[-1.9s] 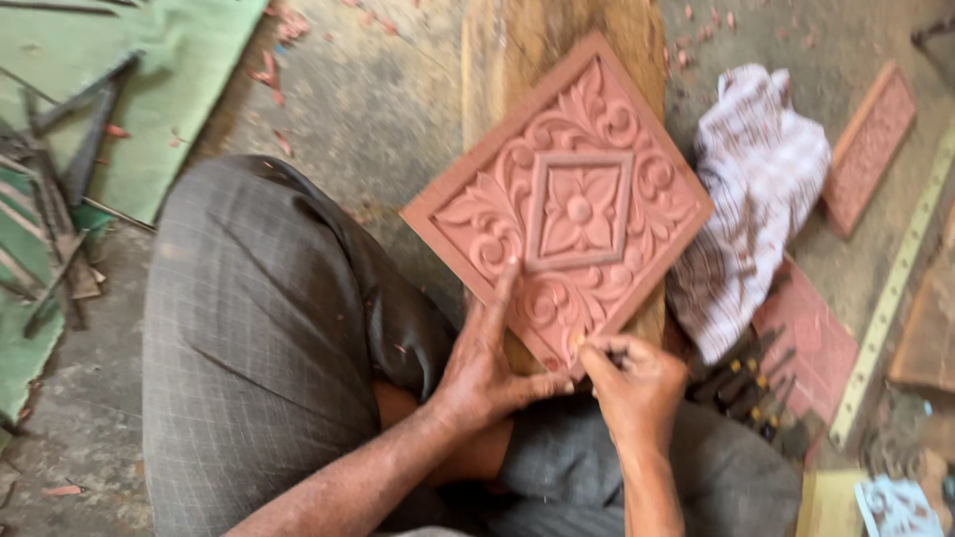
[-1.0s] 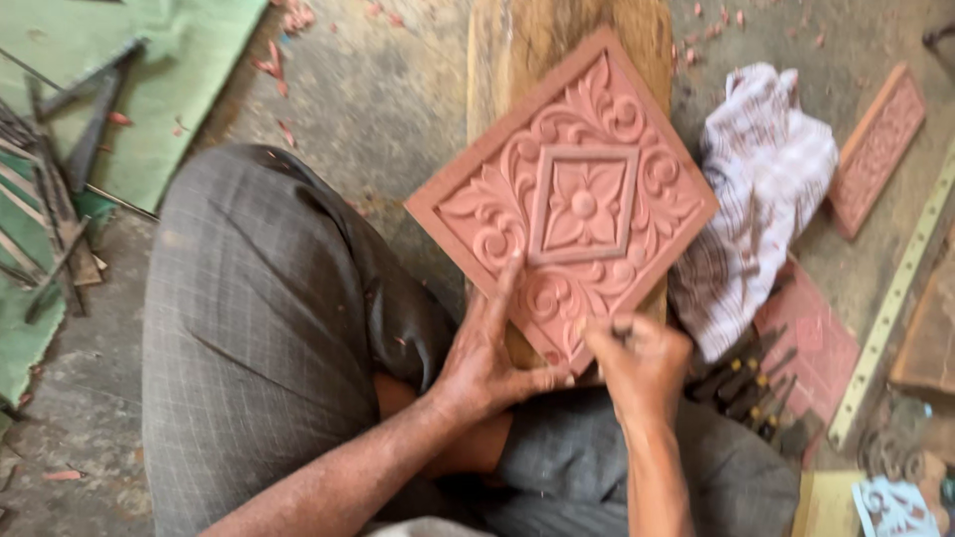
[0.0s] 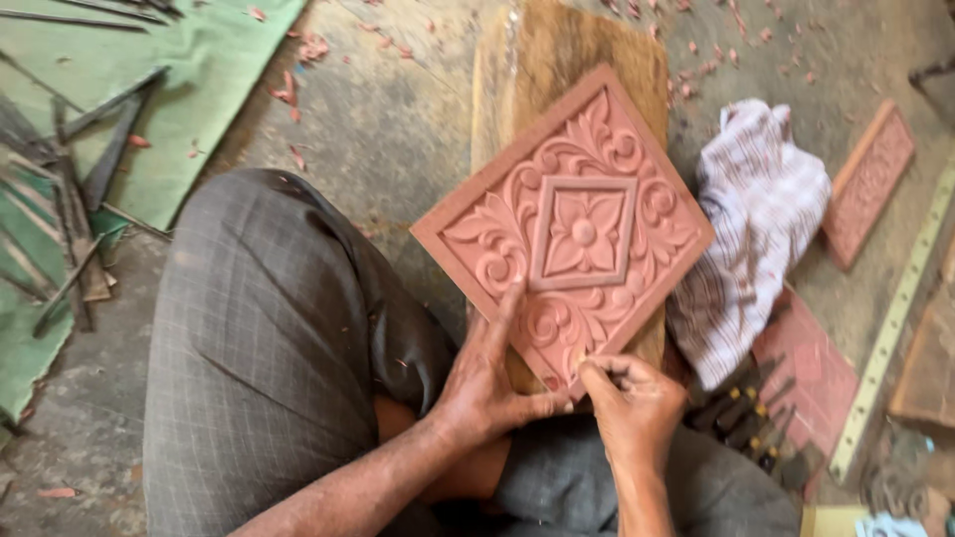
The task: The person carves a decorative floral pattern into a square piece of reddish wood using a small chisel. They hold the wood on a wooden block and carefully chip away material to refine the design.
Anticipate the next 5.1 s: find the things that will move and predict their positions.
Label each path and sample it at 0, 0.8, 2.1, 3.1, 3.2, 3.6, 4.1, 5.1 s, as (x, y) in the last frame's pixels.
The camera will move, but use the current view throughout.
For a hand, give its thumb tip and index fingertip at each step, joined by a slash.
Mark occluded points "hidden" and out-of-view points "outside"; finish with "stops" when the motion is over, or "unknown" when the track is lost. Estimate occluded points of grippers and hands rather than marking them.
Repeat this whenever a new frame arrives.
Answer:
small folded piece of sandpaper: (580, 359) (577, 358) (580, 339) (581, 338) (575, 359) (572, 339) (580, 328) (590, 341)
right hand: (588, 360)/(591, 356) (582, 355)/(585, 349) (587, 340)/(592, 337) (590, 344)/(591, 337) (579, 354)/(584, 349) (581, 343)/(586, 339) (590, 331)/(592, 327) (598, 342)/(606, 333)

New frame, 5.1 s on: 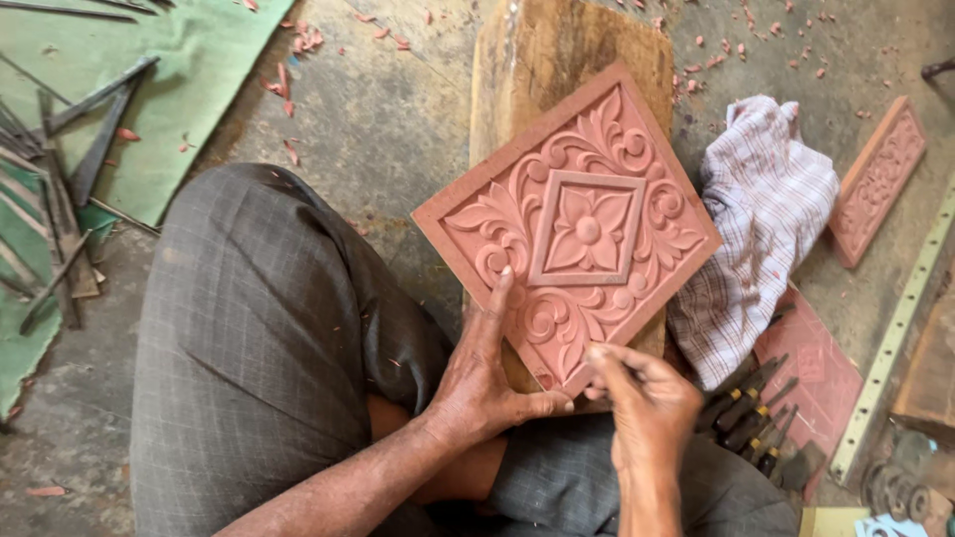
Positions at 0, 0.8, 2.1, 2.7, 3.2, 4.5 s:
small folded piece of sandpaper: (589, 351) (577, 350) (568, 358) (586, 344) (588, 342) (594, 343)
right hand: (597, 351)/(606, 343) (584, 352)/(589, 341) (573, 354)/(578, 348) (592, 341)/(594, 338) (591, 341)/(596, 338) (603, 345)/(608, 336)

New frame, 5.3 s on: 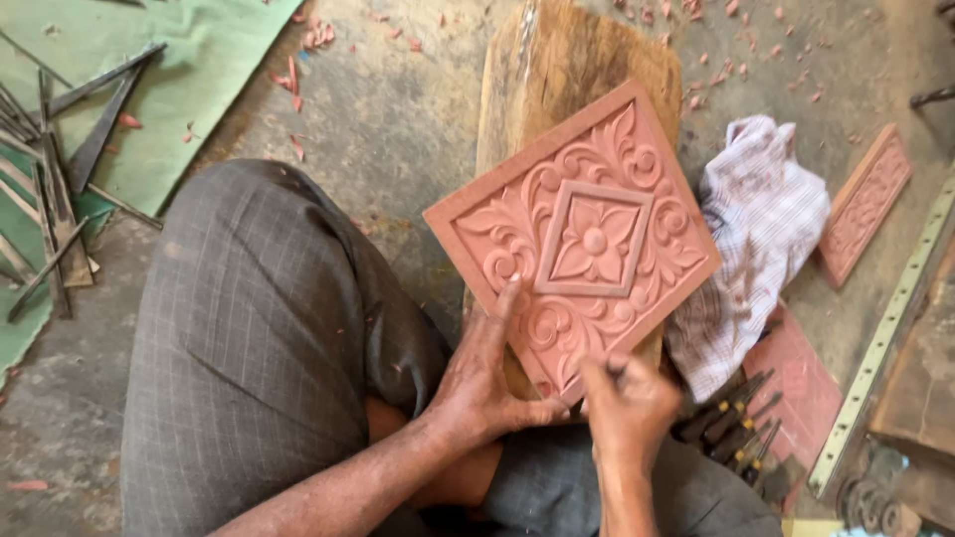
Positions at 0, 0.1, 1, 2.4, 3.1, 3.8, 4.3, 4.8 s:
small folded piece of sandpaper: (585, 359) (584, 341) (585, 349) (589, 356) (586, 333) (588, 325) (590, 318) (588, 332)
left hand: (563, 415)/(513, 275) (559, 414)/(507, 274) (567, 426)/(512, 282) (521, 308)/(512, 270) (519, 302)/(502, 257) (519, 303)/(501, 251) (517, 308)/(500, 267) (514, 304)/(497, 249)
right hand: (587, 355)/(589, 352) (592, 343)/(594, 343) (590, 352)/(594, 348) (596, 355)/(606, 349) (590, 334)/(595, 332) (589, 328)/(592, 331) (593, 321)/(596, 324) (590, 334)/(593, 348)

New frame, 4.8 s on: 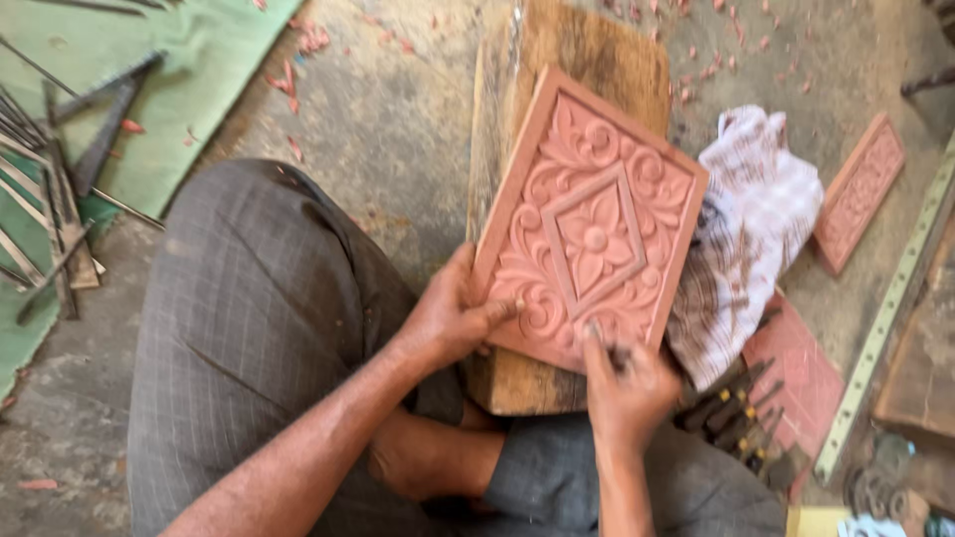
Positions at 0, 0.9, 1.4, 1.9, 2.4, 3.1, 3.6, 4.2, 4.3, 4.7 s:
carved reddish wood panel with diamond flower pattern: (594, 239) (577, 240) (570, 247) stops
small folded piece of sandpaper: (591, 328) (638, 366) (586, 342) (587, 327) (588, 319) (588, 333) (596, 308) (604, 304) (588, 332) (609, 314)
left hand: (516, 300)/(499, 246) (522, 334)/(488, 307) (512, 300)/(458, 218) (512, 301)/(464, 226) (503, 298)/(456, 225) (508, 299)/(460, 225) (508, 299)/(460, 228) (508, 306)/(463, 233) (504, 300)/(458, 227) (506, 298)/(455, 227)
right hand: (593, 330)/(596, 344) (637, 368)/(645, 361) (593, 341)/(601, 336) (593, 330)/(590, 335) (596, 322)/(598, 333) (595, 332)/(595, 331) (600, 308)/(604, 306) (608, 302)/(607, 301) (600, 326)/(602, 318) (613, 309)/(615, 310)

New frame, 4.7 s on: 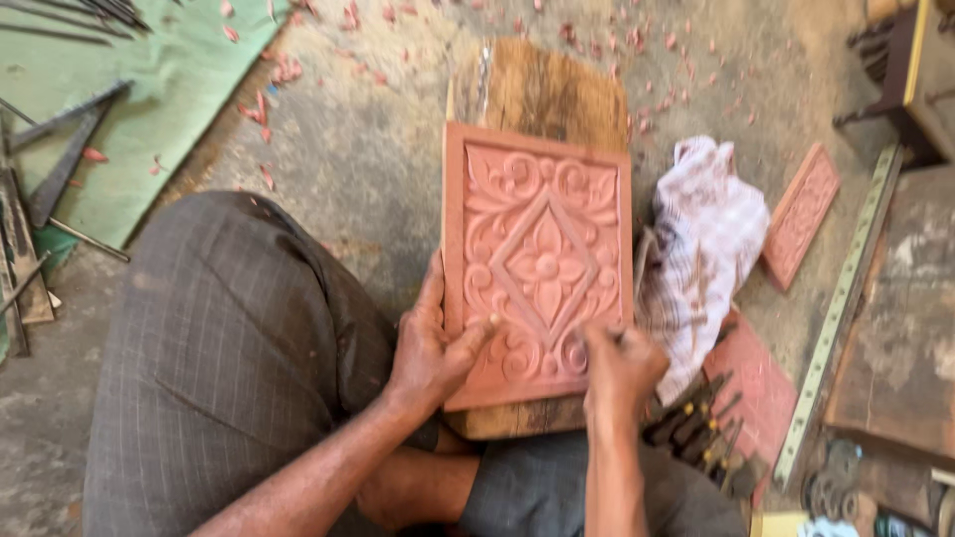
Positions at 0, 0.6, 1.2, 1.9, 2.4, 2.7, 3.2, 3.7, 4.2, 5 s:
small folded piece of sandpaper: (585, 331) (588, 330) (587, 319) (571, 333) (582, 333) (573, 330) (581, 322) (585, 330) (597, 337) (590, 374)
left hand: (491, 316)/(441, 249) (490, 323)/(446, 253) (488, 323)/(443, 252) (491, 311)/(443, 238) (488, 319)/(442, 247) (488, 312)/(442, 242) (491, 319)/(446, 248) (489, 316)/(445, 247) (497, 304)/(447, 229) (500, 304)/(447, 230)
right hand: (589, 326)/(591, 327) (595, 322)/(593, 324) (592, 313)/(594, 311) (577, 329)/(581, 324) (580, 326)/(587, 321) (576, 326)/(583, 318) (582, 316)/(583, 318) (586, 328)/(589, 324) (603, 335)/(609, 335) (591, 379)/(596, 374)

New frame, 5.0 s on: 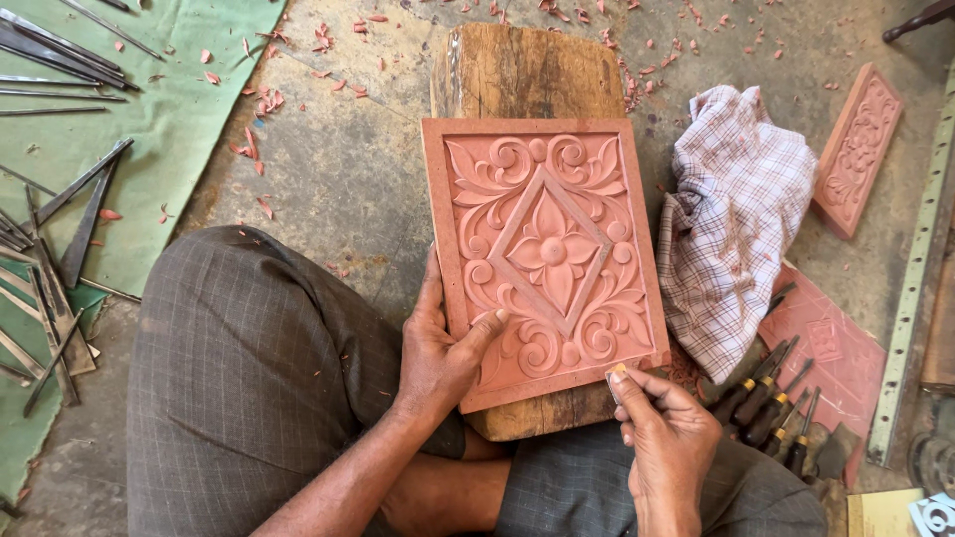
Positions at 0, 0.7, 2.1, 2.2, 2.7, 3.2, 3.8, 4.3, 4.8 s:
carved reddish wood panel with diamond flower pattern: (551, 252) (561, 261) (558, 259) (559, 255) (559, 260) (564, 258) (564, 269) (574, 267) (581, 273)
small folded piece of sandpaper: (616, 371) (624, 352) (540, 326) (539, 321) (532, 318) (534, 322) (529, 314) (539, 325) (598, 339)
left hand: (499, 313)/(440, 244) (494, 430)/(421, 331) (507, 365)/(436, 269) (498, 351)/(436, 263) (489, 345)/(436, 261) (483, 339)/(431, 251) (493, 355)/(441, 278) (495, 346)/(445, 258) (490, 331)/(464, 237)
right hand: (618, 377)/(625, 371) (631, 358)/(637, 347) (556, 352)/(550, 321) (555, 349)/(552, 320) (552, 345)/(544, 314) (552, 349)/(546, 317) (548, 341)/(541, 312) (562, 343)/(550, 317) (612, 349)/(616, 318)

